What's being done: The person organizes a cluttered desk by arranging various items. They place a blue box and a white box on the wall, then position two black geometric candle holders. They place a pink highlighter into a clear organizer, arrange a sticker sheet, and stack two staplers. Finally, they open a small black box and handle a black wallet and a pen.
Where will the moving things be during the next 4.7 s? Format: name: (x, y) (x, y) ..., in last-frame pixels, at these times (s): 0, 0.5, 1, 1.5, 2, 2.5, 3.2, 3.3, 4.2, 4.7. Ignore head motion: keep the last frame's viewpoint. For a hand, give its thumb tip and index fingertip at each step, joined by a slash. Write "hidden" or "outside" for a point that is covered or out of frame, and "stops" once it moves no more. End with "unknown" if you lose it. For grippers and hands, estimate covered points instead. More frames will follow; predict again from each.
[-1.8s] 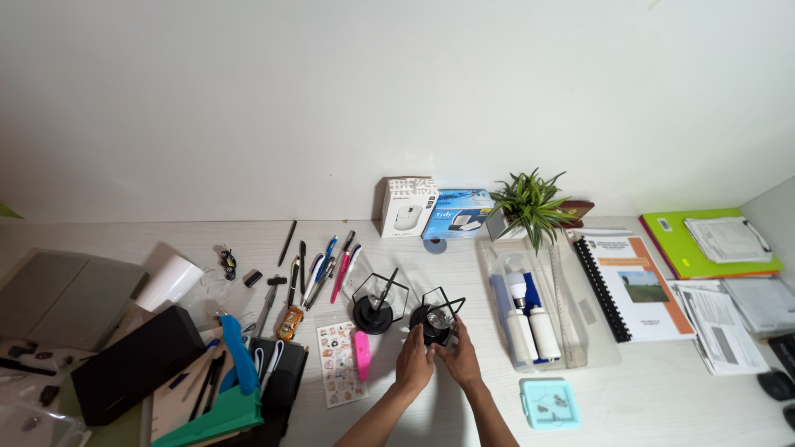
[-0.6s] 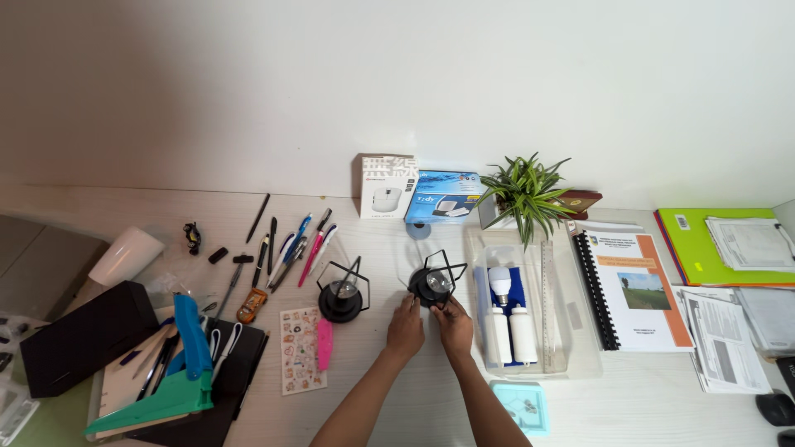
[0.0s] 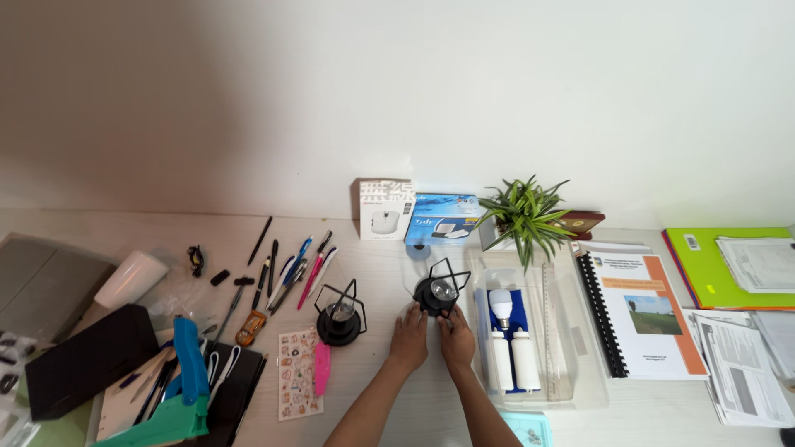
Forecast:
black geometric wire candle holder: (441, 289) (441, 280) (441, 274) (441, 274) (440, 273) (441, 272) (449, 266) stops
right hand: (440, 317)/(447, 310) (445, 314)/(447, 300) (441, 313)/(446, 296) (440, 315)/(447, 294) (439, 315)/(447, 293) (438, 316)/(447, 293) (439, 321)/(447, 302) (436, 326)/(442, 309) (355, 340)/(382, 319) (340, 324)/(352, 316)

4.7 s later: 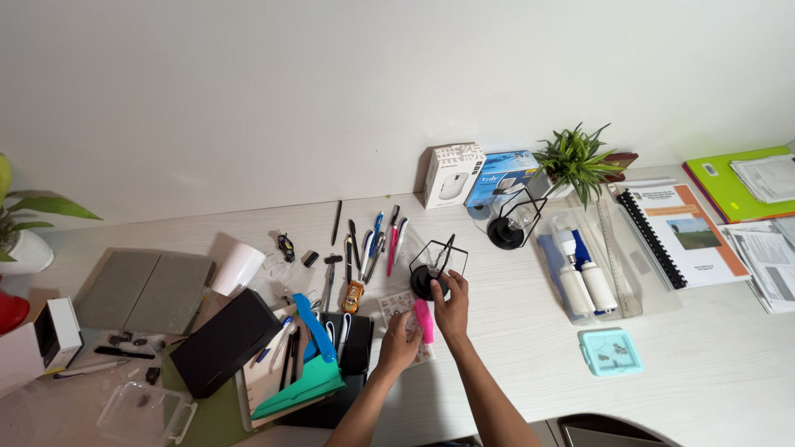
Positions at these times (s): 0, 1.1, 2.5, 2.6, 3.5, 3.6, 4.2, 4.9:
black geometric wire candle holder: (436, 272) (455, 283) (469, 233) (467, 228) (457, 219) (457, 218) (460, 216) (466, 218)
left hand: (422, 328)/(411, 311) (451, 306)/(424, 282) (448, 248)/(447, 244) (448, 245)/(447, 241) (439, 238)/(437, 235) (439, 238)/(437, 235) (443, 237)/(441, 235) (448, 255)/(436, 244)
right hand: (433, 282)/(439, 274) (467, 286)/(464, 284) (476, 258)/(475, 255) (475, 255)/(475, 253) (464, 244)/(464, 242) (464, 244)/(464, 242) (471, 254)/(483, 237) (470, 276)/(480, 258)

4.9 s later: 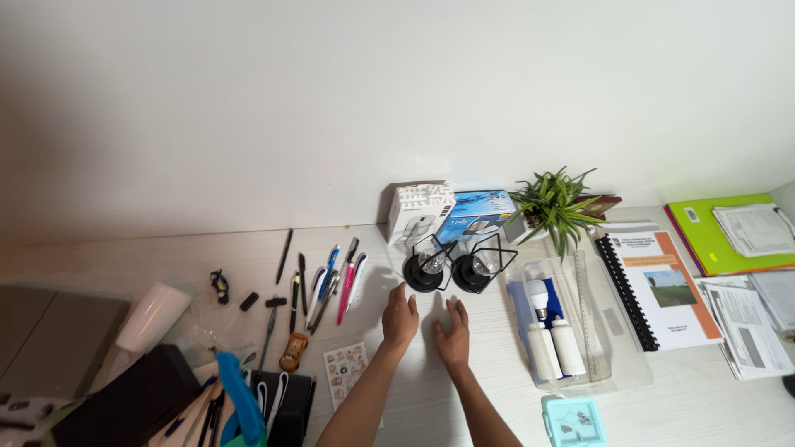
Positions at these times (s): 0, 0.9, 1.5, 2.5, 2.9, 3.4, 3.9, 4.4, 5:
pink highlighter: (385, 378) (385, 378) (377, 381) (387, 408) (383, 402) (379, 385) (409, 375) (492, 349) (545, 331)
left hand: (413, 295)/(402, 281) (370, 399)/(370, 381) (352, 434)/(349, 405) (356, 435)/(346, 408) (363, 428)/(350, 401) (388, 399)/(387, 393) (413, 385)/(412, 381) (488, 366)/(486, 360) (537, 351)/(530, 342)
right hand: (435, 319)/(448, 299) (398, 377)/(414, 362) (370, 394)/(382, 367) (397, 423)/(399, 402) (392, 418)/(398, 399) (385, 413)/(390, 401) (418, 401)/(419, 388) (495, 370)/(493, 359) (545, 359)/(546, 348)

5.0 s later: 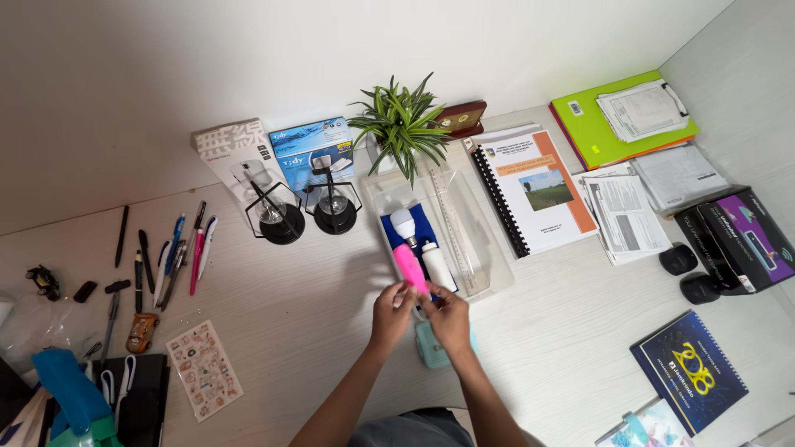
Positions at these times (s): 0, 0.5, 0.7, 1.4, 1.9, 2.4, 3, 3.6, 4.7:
pink highlighter: (410, 268) (429, 225) (428, 223) (415, 220) (416, 222) (424, 222) stops
sticker sheet with green back: (204, 369) (204, 369) (204, 369) (204, 369) (204, 369) (204, 369) (204, 369) (228, 362) (230, 353)
left hand: (415, 288)/(412, 280) (415, 280)/(410, 261) (413, 279)/(403, 261) (411, 277)/(401, 261) (411, 278)/(401, 260) (353, 318)/(348, 304) (259, 394)/(249, 380) (255, 417)/(241, 393) (248, 424)/(244, 391)
right hand: (421, 295)/(424, 284) (432, 242)/(441, 238) (430, 241)/(438, 237) (420, 238)/(428, 237) (424, 249)/(427, 244) (362, 314)/(364, 307) (273, 386)/(284, 369) (258, 395)/(284, 359) (272, 370)/(290, 365)

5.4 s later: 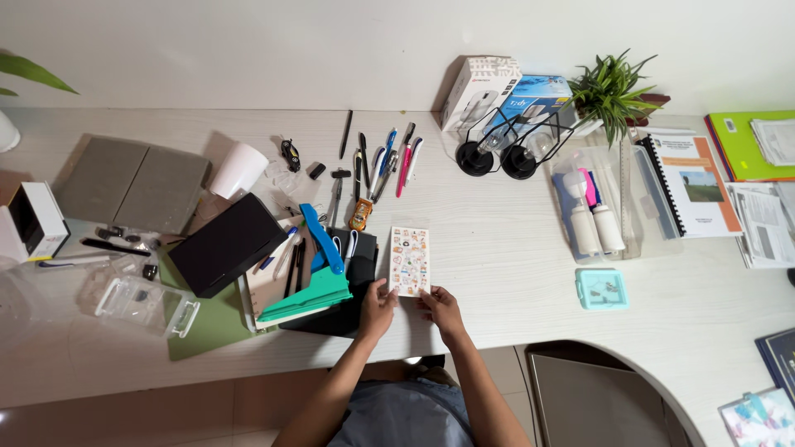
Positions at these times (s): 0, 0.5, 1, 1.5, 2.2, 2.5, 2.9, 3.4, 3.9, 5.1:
sticker sheet with green back: (409, 261) (411, 267) (423, 250) (411, 244) (399, 257) (400, 253) (405, 256) (426, 263) (462, 273) (495, 270)
left hand: (396, 290)/(386, 279) (398, 294)/(398, 294) (410, 286)/(397, 268) (406, 267)/(413, 265) (385, 265)/(392, 265) (388, 272)/(390, 264) (388, 278)/(389, 269) (406, 285)/(403, 275) (437, 293)/(430, 283) (463, 290)/(462, 281)
right hand: (422, 291)/(421, 293) (433, 285)/(429, 287) (437, 277)/(436, 275) (407, 293)/(407, 281) (426, 275)/(418, 283) (428, 270)/(420, 278) (433, 271)/(425, 272) (447, 280)/(442, 281) (478, 286)/(470, 282) (502, 294)/(496, 294)

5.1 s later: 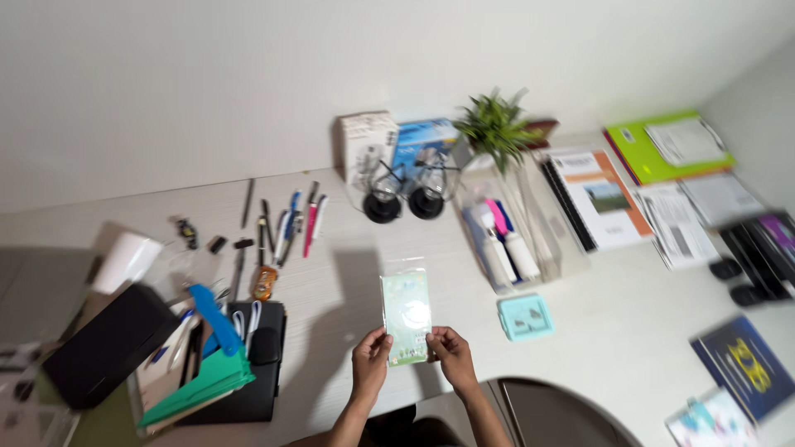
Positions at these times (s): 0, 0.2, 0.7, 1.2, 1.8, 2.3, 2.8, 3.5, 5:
sticker sheet with green back: (406, 315) (415, 317) (456, 296) (514, 260) (489, 244) (485, 250) (484, 249) (491, 249) (536, 227)
left hand: (390, 338)/(390, 328) (398, 336)/(397, 327) (442, 313)/(440, 304) (489, 284)/(483, 273) (488, 280)/(478, 265) (489, 277)/(479, 265) (490, 277)/(480, 266) (490, 277)/(480, 265) (505, 229)/(506, 234)
right hand: (430, 335)/(425, 335) (439, 336)/(434, 335) (482, 318)/(480, 306) (542, 275)/(538, 265) (512, 255)/(508, 246) (504, 260)/(506, 257) (504, 262)/(506, 262) (517, 253)/(517, 253) (556, 238)/(554, 240)

